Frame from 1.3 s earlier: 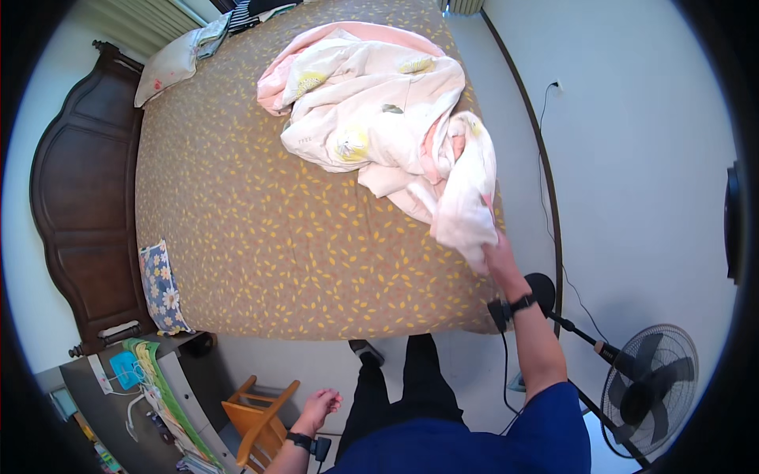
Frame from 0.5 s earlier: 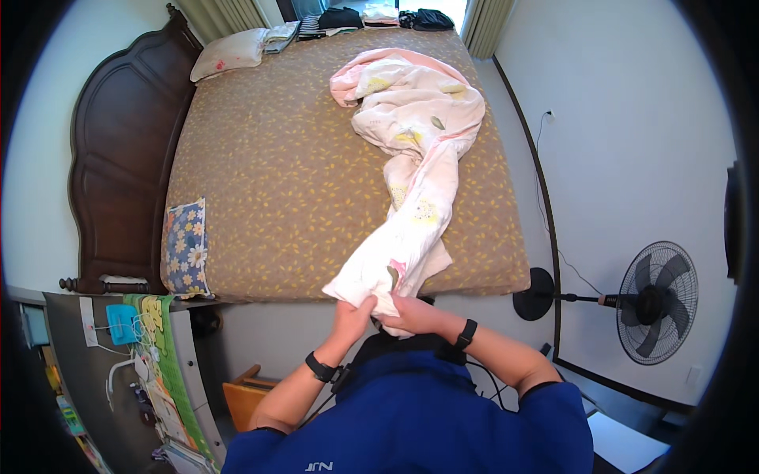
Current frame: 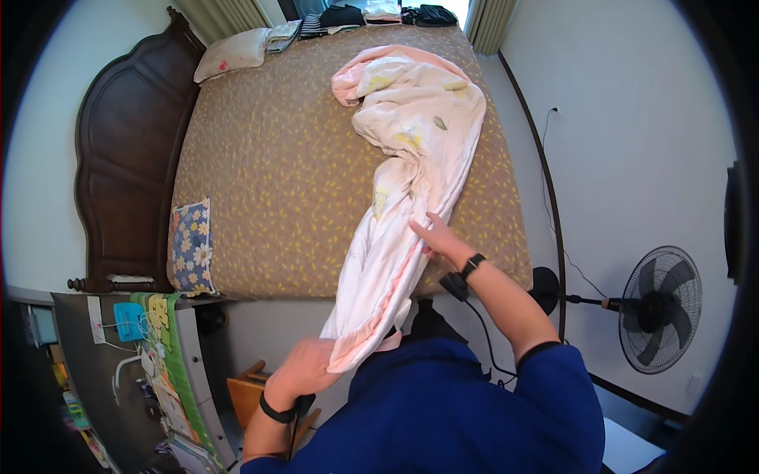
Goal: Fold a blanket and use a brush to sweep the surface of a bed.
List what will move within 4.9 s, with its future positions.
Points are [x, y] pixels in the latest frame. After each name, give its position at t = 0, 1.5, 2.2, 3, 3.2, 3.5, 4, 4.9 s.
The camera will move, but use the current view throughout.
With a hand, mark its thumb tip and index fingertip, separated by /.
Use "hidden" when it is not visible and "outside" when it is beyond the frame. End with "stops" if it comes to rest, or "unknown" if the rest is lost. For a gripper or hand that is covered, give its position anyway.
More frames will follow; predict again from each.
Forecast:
pink and white blanket: [409, 172] [346, 169] [354, 173] [370, 169] [367, 182] [353, 192] [380, 169] [411, 208]
left hand: [346, 365]/[359, 342] [215, 260]/[233, 250] [232, 307]/[224, 294] [343, 306]/[332, 298] [326, 335]/[317, 329] [294, 374]/[288, 365] [189, 284]/[184, 275] [359, 290]/[352, 272]
right hand: [416, 225]/[427, 222] [339, 256]/[334, 257] [369, 251]/[367, 262] [348, 254]/[350, 260] [364, 237]/[361, 245] [376, 204]/[375, 209] [541, 133]/[520, 117] [388, 239]/[380, 251]

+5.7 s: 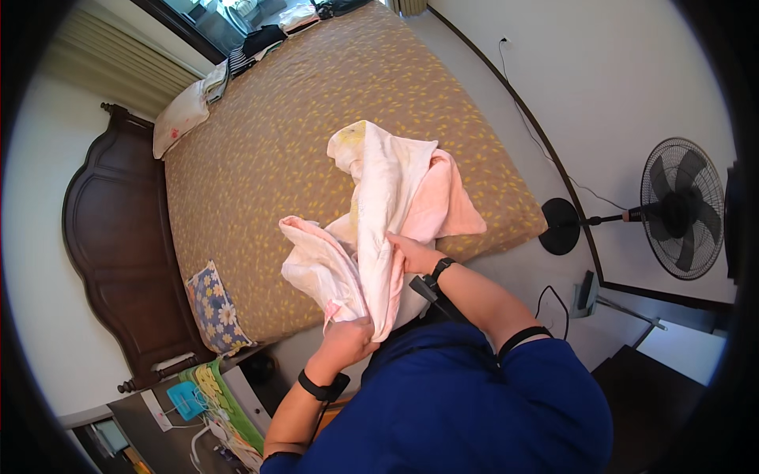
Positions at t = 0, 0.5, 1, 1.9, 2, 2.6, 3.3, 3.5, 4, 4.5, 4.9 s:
pink and white blanket: [379, 219] [383, 233] [375, 239] [383, 225] [382, 225] [377, 242] [401, 242] [414, 238] [405, 240] [429, 220] [370, 226]
left hand: [377, 346]/[368, 336] [349, 355]/[344, 346] [312, 337]/[301, 321] [387, 296]/[382, 281] [387, 300]/[382, 287] [377, 332]/[374, 317] [378, 318]/[369, 314] [382, 326]/[377, 318] [375, 341]/[376, 328] [363, 315]/[354, 295] [419, 261]/[409, 254]
right hand: [387, 235]/[376, 243] [457, 208]/[443, 206] [420, 194]/[410, 197] [391, 259]/[382, 265] [397, 257]/[388, 263] [402, 259]/[394, 269] [494, 228]/[493, 244] [505, 236]/[499, 237] [475, 223]/[468, 226] [511, 182]/[513, 182] [424, 256]/[415, 235]

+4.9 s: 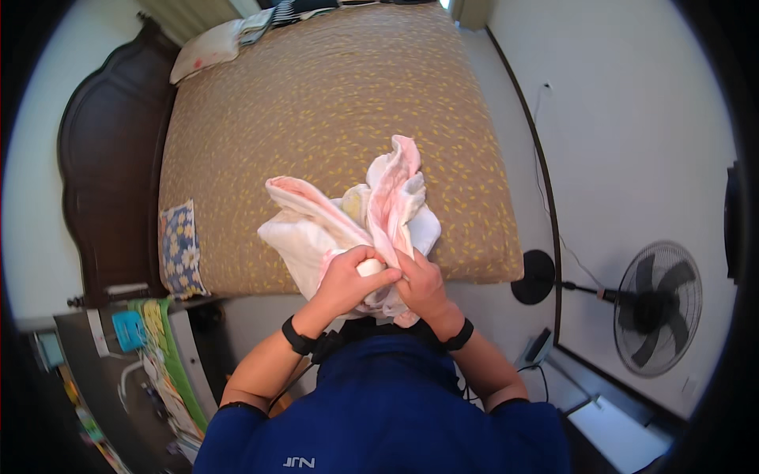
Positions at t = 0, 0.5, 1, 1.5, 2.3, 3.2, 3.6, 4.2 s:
pink and white blanket: [356, 225] [359, 236] [344, 237] [339, 255] [312, 263] [443, 236] [424, 252] [422, 265]
left hand: [393, 275]/[384, 264] [400, 258]/[399, 262] [386, 247]/[386, 253] [319, 239]/[315, 206] [330, 236]/[325, 217] [275, 214]/[273, 208] [252, 229]/[248, 228] [235, 278]/[243, 275]
right hand: [398, 271]/[397, 248] [410, 252]/[426, 212] [389, 272]/[394, 228] [410, 233]/[407, 228] [330, 238]/[333, 223] [702, 294]/[721, 240] unknown

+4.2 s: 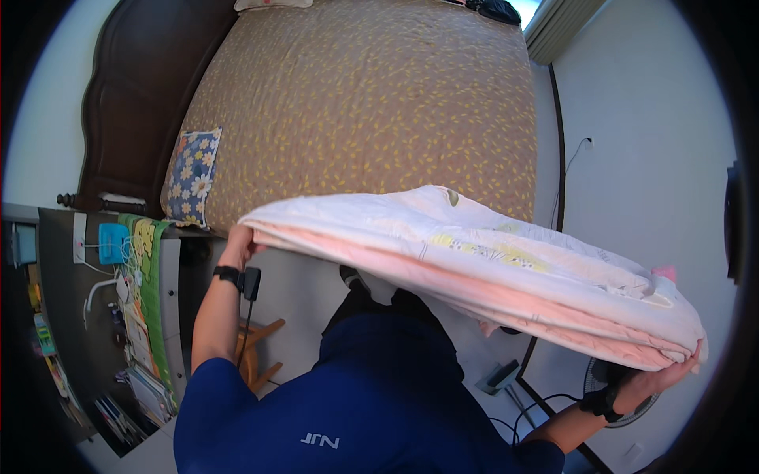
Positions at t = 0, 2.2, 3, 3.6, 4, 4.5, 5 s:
pink and white blanket: [480, 261] [380, 149] [391, 168] [375, 181] [397, 173] [388, 168] [382, 214]
left hand: [253, 221]/[262, 220] [335, 237]/[345, 241] [303, 302]/[300, 303] [307, 306]/[304, 309] [308, 307]/[306, 309] [312, 310]/[309, 314] [268, 322]/[270, 326]
right hand: [695, 345]/[692, 326] [348, 264]/[346, 263] [477, 189]/[483, 187] [508, 202]/[506, 208] [481, 186]/[481, 191] [487, 200]/[493, 201] [508, 297]/[505, 301]

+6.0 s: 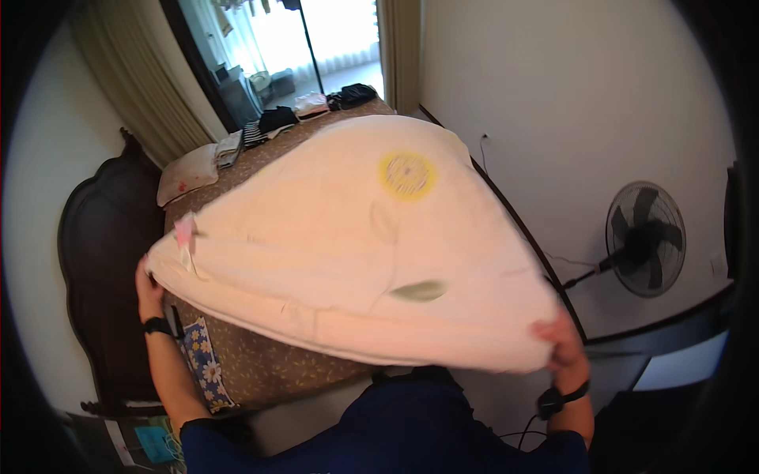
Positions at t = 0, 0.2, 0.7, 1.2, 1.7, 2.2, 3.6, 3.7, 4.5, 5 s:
pink and white blanket: [379, 243] [376, 265] [373, 273] [377, 287] [376, 293] [313, 171] [380, 304] [385, 303] [387, 302] [340, 302]
left hand: [147, 259]/[156, 252] [263, 318]/[282, 318] [355, 364]/[361, 365] [325, 454]/[322, 445] [286, 437]/[287, 440] [105, 261]/[110, 264] [243, 315]/[245, 316] [281, 320]/[281, 319] [394, 332]/[396, 335] [311, 342]/[319, 341]
right hand: [538, 328]/[521, 305] [408, 373]/[406, 372] [375, 360]/[372, 372] [453, 271]/[445, 276] [490, 252]/[485, 255] [520, 57]/[517, 57] [494, 231]/[491, 235] [494, 249]/[491, 253] [485, 282]/[482, 281] [305, 346]/[307, 337]

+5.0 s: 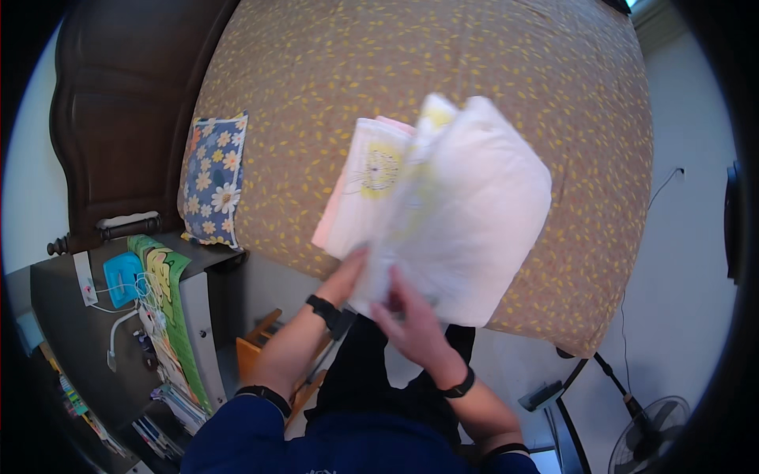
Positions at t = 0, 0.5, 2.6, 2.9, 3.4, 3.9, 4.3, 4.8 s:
pink and white blanket: [451, 207] [429, 213] [416, 214] stops
blue floral pillow: [215, 180] [215, 180] [215, 180] [219, 183] [213, 180] [192, 196] [393, 212] [407, 220]
left hand: [378, 251]/[388, 250] [373, 238]/[366, 221] [260, 197]/[259, 194] [214, 234]/[221, 243] [203, 221]/[211, 221] [129, 217]/[147, 190] [275, 223]/[282, 196] [338, 218]/[333, 208]
right hand: [380, 309]/[389, 283] [448, 314]/[457, 305] [463, 239]/[478, 220] [341, 282]/[353, 255] [335, 254]/[339, 257] [396, 225]/[385, 227] [482, 300]/[479, 286] [474, 271]/[477, 270]

